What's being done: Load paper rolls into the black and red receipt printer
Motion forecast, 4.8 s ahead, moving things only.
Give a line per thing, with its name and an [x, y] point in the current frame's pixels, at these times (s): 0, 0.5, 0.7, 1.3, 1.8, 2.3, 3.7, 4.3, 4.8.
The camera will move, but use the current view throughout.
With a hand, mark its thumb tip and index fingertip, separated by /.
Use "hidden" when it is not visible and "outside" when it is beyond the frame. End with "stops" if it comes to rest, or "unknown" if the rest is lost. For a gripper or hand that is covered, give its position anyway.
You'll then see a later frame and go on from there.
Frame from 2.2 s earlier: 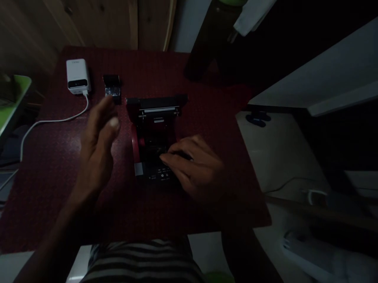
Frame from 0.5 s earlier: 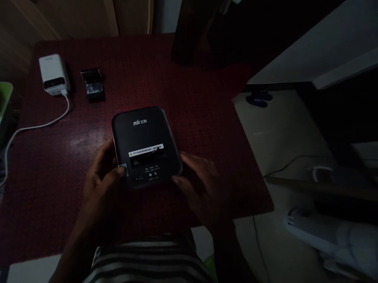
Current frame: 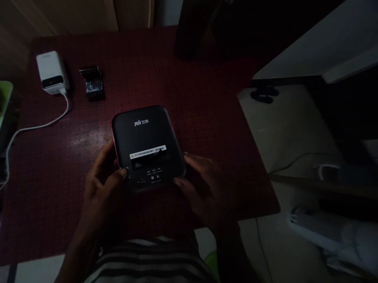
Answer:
black and red receipt printer: [148, 148] [147, 143] [143, 143] [141, 139] [146, 144] stops
black paper roll with white ends: hidden [144, 148] [144, 148] [137, 140] [207, 114] [180, 122] stops
black paper roll with white ends: hidden [185, 158] [185, 158] [185, 158] [185, 158] [185, 158] [145, 144] [144, 143] [139, 148]
left hand: [128, 164]/[118, 139] [128, 165]/[122, 138] [130, 169]/[117, 137] [135, 170]/[119, 137] [133, 170]/[115, 137] [132, 169]/[117, 136] [130, 171]/[117, 138] [132, 173]/[116, 138] [120, 167]/[111, 136]
right hand: [177, 174]/[177, 158] [182, 157]/[175, 146] [157, 136]/[141, 141] [142, 132]/[132, 136] [191, 125]/[196, 110] [176, 127]/[178, 117] [155, 141]/[144, 143] [147, 138]/[139, 143] [145, 153]/[140, 163]

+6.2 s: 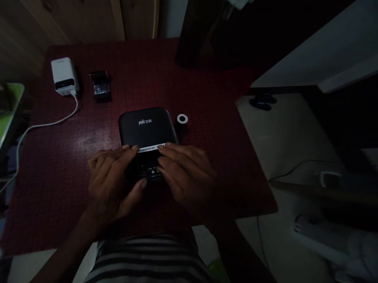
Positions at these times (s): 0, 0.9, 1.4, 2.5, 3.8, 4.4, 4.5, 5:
black and red receipt printer: [148, 145] [151, 146] [151, 146] [147, 137] stops
black paper roll with white ends: [181, 122] [181, 122] [181, 122] [181, 122] [182, 123] [155, 137] [145, 139] [145, 139]
black paper roll with white ends: hidden hidden [149, 153] [144, 140] [187, 158] stops
left hand: [143, 177]/[143, 146] [131, 161]/[120, 138] stops
right hand: [162, 164]/[154, 162] [166, 175]/[174, 146] [164, 175]/[174, 146] [150, 141]/[140, 140] [180, 130]/[179, 118] [164, 141]/[151, 135] [156, 139]/[148, 139] [149, 134]/[147, 141]

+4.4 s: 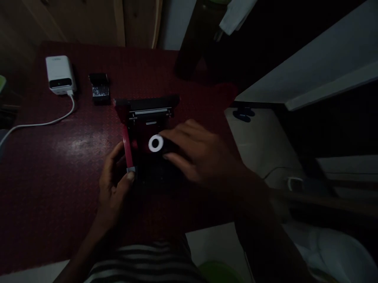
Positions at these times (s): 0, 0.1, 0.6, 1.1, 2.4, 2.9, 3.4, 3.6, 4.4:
black paper roll with white ends: [159, 145] [147, 146] [145, 145] [145, 148] hidden hidden hidden [151, 152] [143, 142]
left hand: [133, 167]/[126, 141] [133, 168]/[125, 141] [133, 168]/[124, 143] [129, 169]/[123, 144] [136, 153]/[127, 133] [131, 168]/[125, 142] [134, 166]/[126, 141] [134, 166]/[126, 141] [142, 176]/[124, 142]
right hand: [168, 149]/[156, 143] [159, 146]/[150, 145] [150, 140]/[147, 147] [153, 157]/[146, 168] [162, 168]/[152, 168] [189, 168]/[183, 157] [187, 162]/[181, 153] [186, 163]/[177, 153] [145, 138]/[138, 141]

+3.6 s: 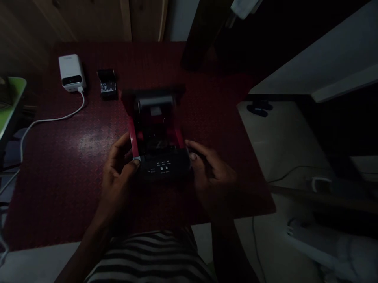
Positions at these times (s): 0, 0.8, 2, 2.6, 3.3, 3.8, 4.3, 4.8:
black paper roll with white ends: [157, 142] [149, 134] [189, 120] stops
black paper roll with white ends: [194, 157] [194, 157] [194, 157] [195, 157] [149, 136] [150, 137] [151, 138] hidden
left hand: [140, 156]/[133, 132] [148, 165]/[131, 133] [146, 163]/[128, 132] [146, 163]/[129, 132] [148, 164]/[131, 132] [148, 165]/[130, 132] [137, 151]/[126, 126] [131, 108]/[135, 112]
right hand: [192, 154]/[183, 143] [151, 130]/[145, 134] [184, 125]/[185, 116] [194, 164]/[188, 152] [159, 134]/[153, 139] [158, 135]/[144, 138] [158, 144]/[154, 151] [169, 149]/[161, 155]

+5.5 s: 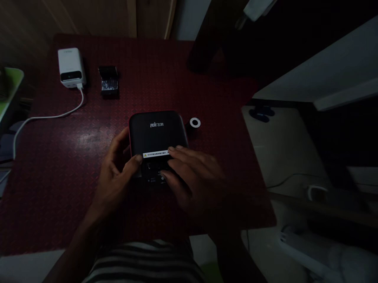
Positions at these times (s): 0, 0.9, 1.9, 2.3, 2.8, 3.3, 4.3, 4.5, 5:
black paper roll with white ends: [193, 125] [193, 125] [193, 125] [193, 125] [193, 125] [193, 125] [201, 126] [239, 133] [151, 143]
black paper roll with white ends: hidden hidden [153, 146] [151, 144] [225, 156] [194, 161] [194, 161] [194, 161] hidden
left hand: [143, 151]/[134, 128] [138, 163]/[131, 140] [135, 165]/[132, 138] stops
right hand: [164, 167]/[162, 164] [183, 182]/[187, 158] [167, 146]/[153, 144] [157, 143]/[147, 143] [204, 161]/[209, 145] [190, 166]/[189, 154] [193, 132]/[193, 124] [216, 143]/[214, 124] [160, 142]/[153, 145]

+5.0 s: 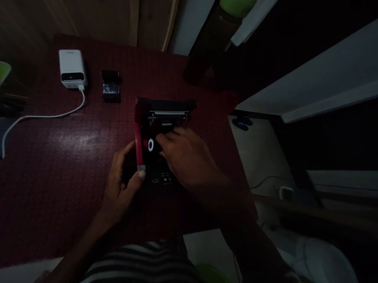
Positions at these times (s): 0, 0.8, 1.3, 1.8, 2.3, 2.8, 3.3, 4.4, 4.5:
black and red receipt printer: [163, 146] [163, 147] [164, 147] [165, 151] [165, 151] [165, 154] [165, 155] [162, 146] [162, 146]
black paper roll with white ends: [155, 145] [158, 148] [163, 150] hidden hidden hidden hidden [153, 143] [153, 143]
left hand: [143, 167]/[139, 141] [143, 167]/[139, 142] [132, 109]/[135, 104] [147, 151]/[136, 126] [150, 152]/[138, 130] [143, 167]/[138, 142] [146, 167]/[142, 142] [150, 171]/[135, 140] [149, 171]/[135, 139]
right hand: [164, 145]/[156, 147] [165, 157]/[143, 163] [176, 160]/[163, 164] [176, 169]/[166, 168] [174, 171]/[165, 164] [198, 173]/[194, 162] [194, 170]/[193, 158] [157, 142]/[146, 144] [157, 143]/[146, 143]

